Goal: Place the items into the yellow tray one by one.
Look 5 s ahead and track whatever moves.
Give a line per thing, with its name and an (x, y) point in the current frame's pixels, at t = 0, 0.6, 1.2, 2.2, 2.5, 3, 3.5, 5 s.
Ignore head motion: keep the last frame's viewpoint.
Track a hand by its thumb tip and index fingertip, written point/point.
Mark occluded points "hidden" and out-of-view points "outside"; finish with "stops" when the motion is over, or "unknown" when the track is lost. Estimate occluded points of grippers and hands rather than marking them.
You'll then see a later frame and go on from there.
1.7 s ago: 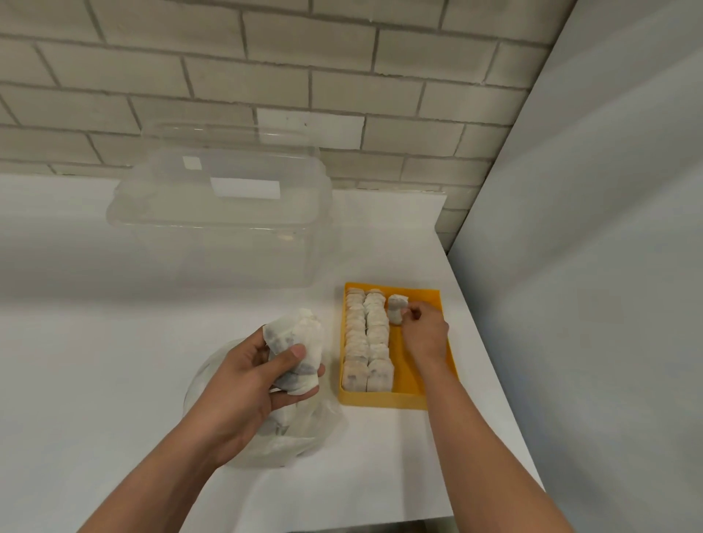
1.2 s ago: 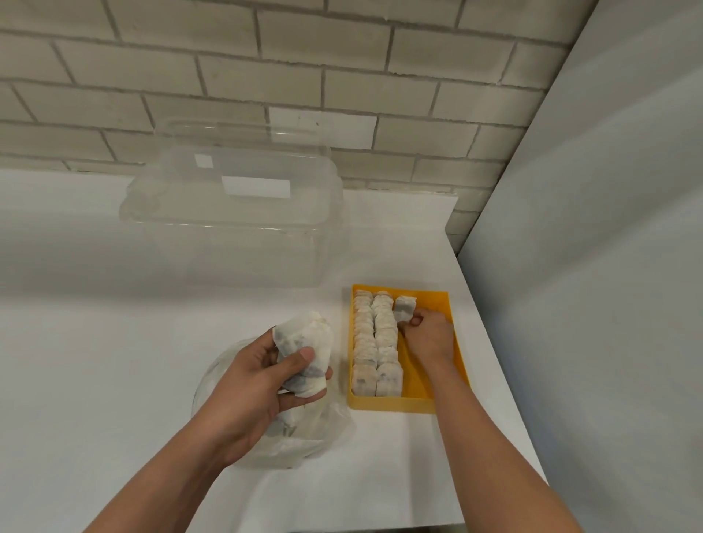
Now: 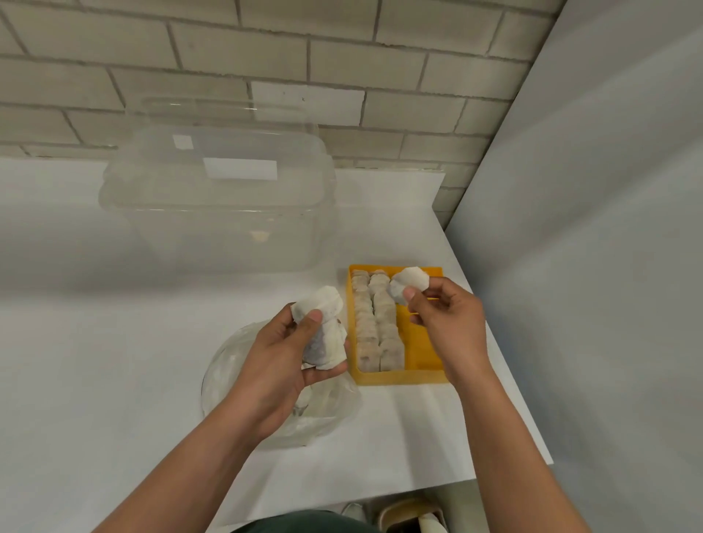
first handful of white tea bags: (322, 327) (311, 330) (311, 332) (335, 352) (336, 349) (326, 342) (327, 342) (326, 333)
white tea bag: hidden hidden hidden (340, 318) (379, 295) (404, 297) (405, 295) hidden
left hand: (317, 313)/(332, 312) (304, 317)/(320, 312) (306, 316)/(322, 313) (341, 347)/(349, 321) (344, 342)/(346, 319) (328, 345)/(337, 333) (326, 341)/(333, 328) (336, 352)/(333, 323)
right hand: (411, 290)/(409, 283) (400, 305)/(406, 295) (402, 296)/(402, 307) (347, 312)/(338, 298) (379, 303)/(379, 290) (416, 301)/(410, 282) (404, 306)/(403, 314) (386, 279)/(379, 267)

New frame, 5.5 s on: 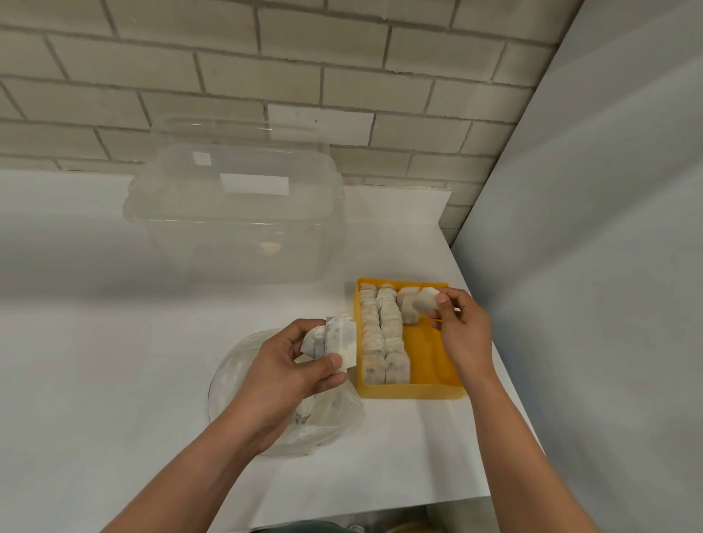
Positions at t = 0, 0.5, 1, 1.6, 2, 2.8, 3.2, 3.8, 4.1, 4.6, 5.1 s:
first handful of white tea bags: (331, 342) (323, 346) (327, 344) (324, 343) (320, 341) (315, 340) (314, 339) (323, 345) (319, 341) (323, 337) (320, 335)
white tea bag: (427, 301) (413, 315) (412, 312) (409, 308) (406, 303) (406, 303) (406, 303) hidden hidden hidden hidden
white tea bag: hidden hidden hidden hidden (337, 337) (340, 337) (341, 334) (417, 315) (411, 318) (410, 314) hidden
left hand: (342, 359)/(339, 330) (332, 366)/(330, 336) (335, 363)/(332, 333) (334, 362)/(331, 334) (335, 357)/(332, 329) (334, 356)/(333, 331) (335, 352)/(333, 328) (325, 353)/(330, 329) (324, 350)/(330, 333) (325, 350)/(334, 328) (339, 348)/(339, 332)
right hand: (444, 294)/(435, 290) (418, 306)/(417, 302) (408, 325)/(411, 330) (408, 323)/(412, 325) (345, 324)/(342, 318) (347, 327)/(346, 319) (347, 341)/(353, 335) (425, 322)/(424, 319) (411, 328)/(417, 321) (409, 321)/(414, 317) (347, 310)/(348, 305)

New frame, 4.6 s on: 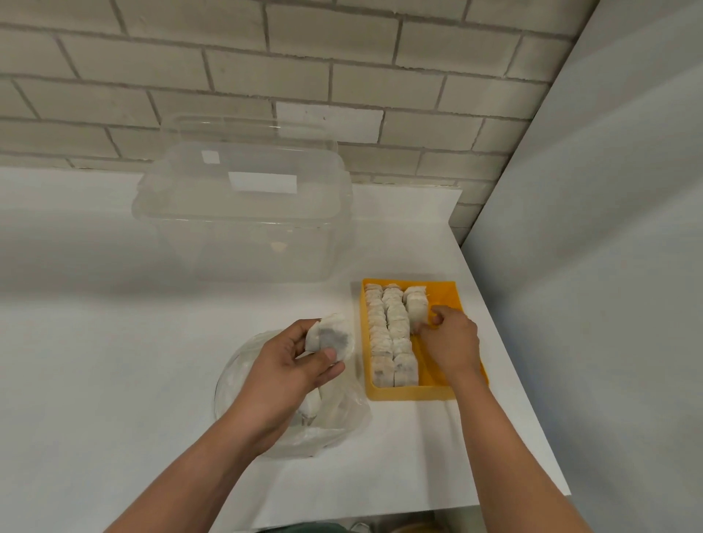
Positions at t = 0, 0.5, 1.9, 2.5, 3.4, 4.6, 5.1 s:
white tea bag: hidden (348, 333) (420, 324) hidden hidden hidden hidden
white tea bag: hidden hidden (326, 348) (348, 320) (423, 313) (421, 325) (422, 327)
left hand: (332, 352)/(341, 330) (346, 350)/(346, 334) (331, 357)/(330, 344) (351, 336)/(346, 325) (394, 360)/(394, 332) (363, 405)/(372, 404) (390, 373)/(395, 365)
right hand: (418, 323)/(423, 318) (354, 312)/(355, 307) (416, 334)/(423, 329) (384, 321)/(379, 308) (424, 323)/(425, 322) (415, 332)/(425, 337) (427, 338)/(439, 339)

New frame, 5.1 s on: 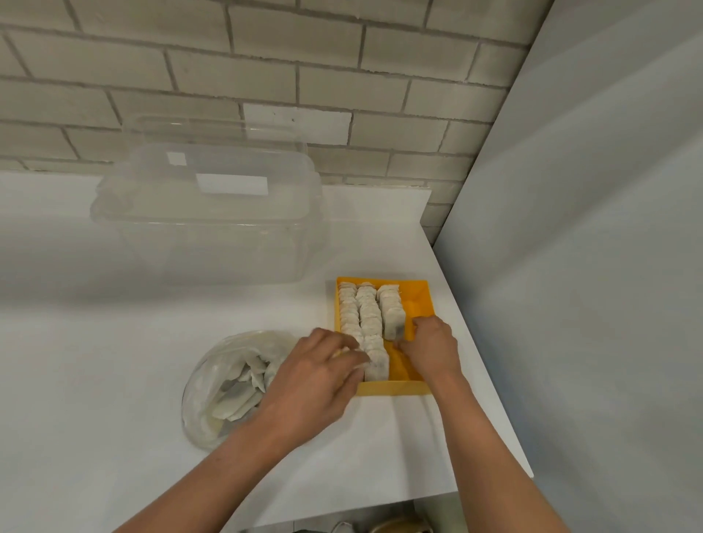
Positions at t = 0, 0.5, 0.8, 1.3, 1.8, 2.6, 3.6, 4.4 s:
clear plastic bag of tea bags: (248, 391) (248, 391) (251, 386) (246, 404) (237, 404) (250, 407) stops
second handful of white tea bags: hidden hidden hidden hidden (227, 396) (207, 351) (195, 367) (274, 351)
white tea bag: hidden hidden hidden hidden hidden (237, 327) (219, 328) (397, 332)
left hand: (359, 370)/(364, 361) (229, 383)/(220, 376) (209, 412)/(235, 355) (206, 451)/(235, 365) (208, 441)/(228, 357) (188, 347)/(211, 320) (199, 348)/(220, 337) (276, 345)/(293, 334)
right hand: (398, 335)/(410, 335) (273, 382)/(265, 369) (280, 393)/(281, 396) (232, 444)/(226, 394) (235, 408)/(227, 391) (221, 340)/(220, 333) (233, 324)/(226, 328) (408, 326)/(401, 328)

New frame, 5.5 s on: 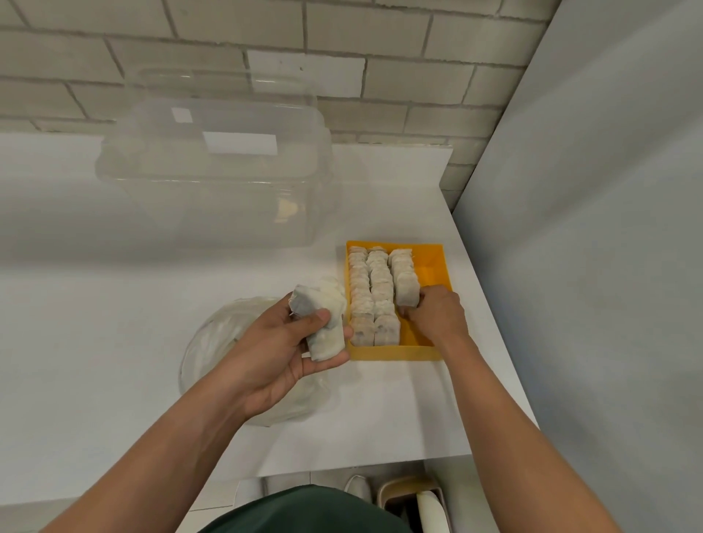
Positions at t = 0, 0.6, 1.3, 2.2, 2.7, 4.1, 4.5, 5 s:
second handful of white tea bags: (320, 319) (322, 347) (308, 328) (327, 317) (317, 308) (307, 307) (307, 299) (303, 293)
white tea bag: hidden (333, 324) (328, 299) (390, 281) (409, 300) hidden hidden hidden
left hand: (329, 314)/(335, 301) (345, 339)/(350, 315) (331, 317)/(332, 304) (331, 326)/(340, 306) (324, 309)/(331, 290) (316, 307)/(318, 292) (314, 295)/(315, 286) (316, 304)/(312, 285)
right hand: (401, 299)/(410, 302) (324, 299)/(320, 295) (331, 279)/(331, 261) (401, 284)/(401, 278) (418, 298)/(417, 292) (353, 290)/(361, 301) (317, 320)/(328, 294) (331, 314)/(338, 308)

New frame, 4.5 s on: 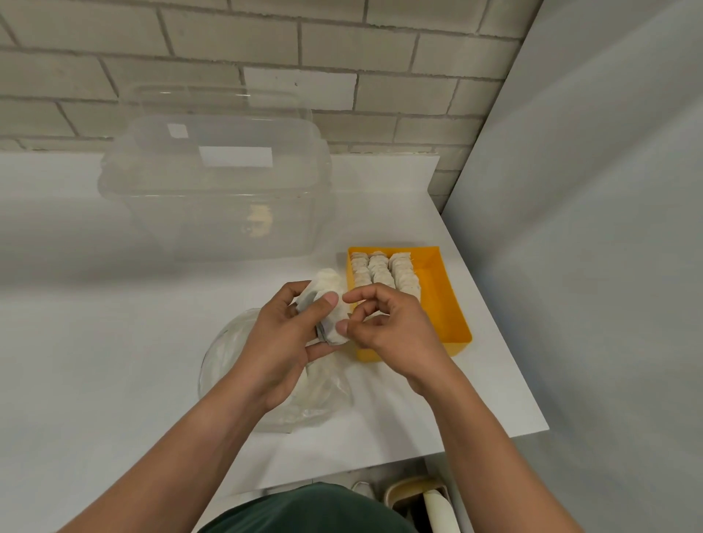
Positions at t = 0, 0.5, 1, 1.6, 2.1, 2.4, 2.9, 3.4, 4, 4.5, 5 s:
second handful of white tea bags: (324, 304) (320, 299) (325, 296) (324, 297) (325, 297) (319, 299) (324, 303) (330, 296) (331, 292) (339, 299) (334, 296)
white tea bag: hidden (344, 316) (364, 302) (433, 288) (413, 310) (413, 308) (412, 304) hidden hidden (413, 310) hidden
white tea bag: hidden hidden hidden hidden hidden hidden hidden (347, 305) (364, 289) (434, 290) (415, 317)
left hand: (331, 300)/(330, 291) (334, 309)/(327, 290) (334, 309)/(333, 293) (327, 300)/(331, 291) (328, 299)/(331, 291) (324, 300)/(326, 293) (329, 311)/(331, 297) (341, 306)/(343, 292) (337, 294)/(348, 287) (335, 299)/(345, 297) (335, 301)/(341, 296)
right hand: (335, 324)/(344, 298) (348, 318)/(353, 311) (373, 292)/(368, 289) (443, 288)/(439, 284) (422, 304)/(421, 301) (399, 317)/(416, 312) (408, 315)/(423, 313) (360, 290)/(359, 286) (370, 288)/(369, 285) (441, 290)/(438, 290) (421, 318)/(423, 309)

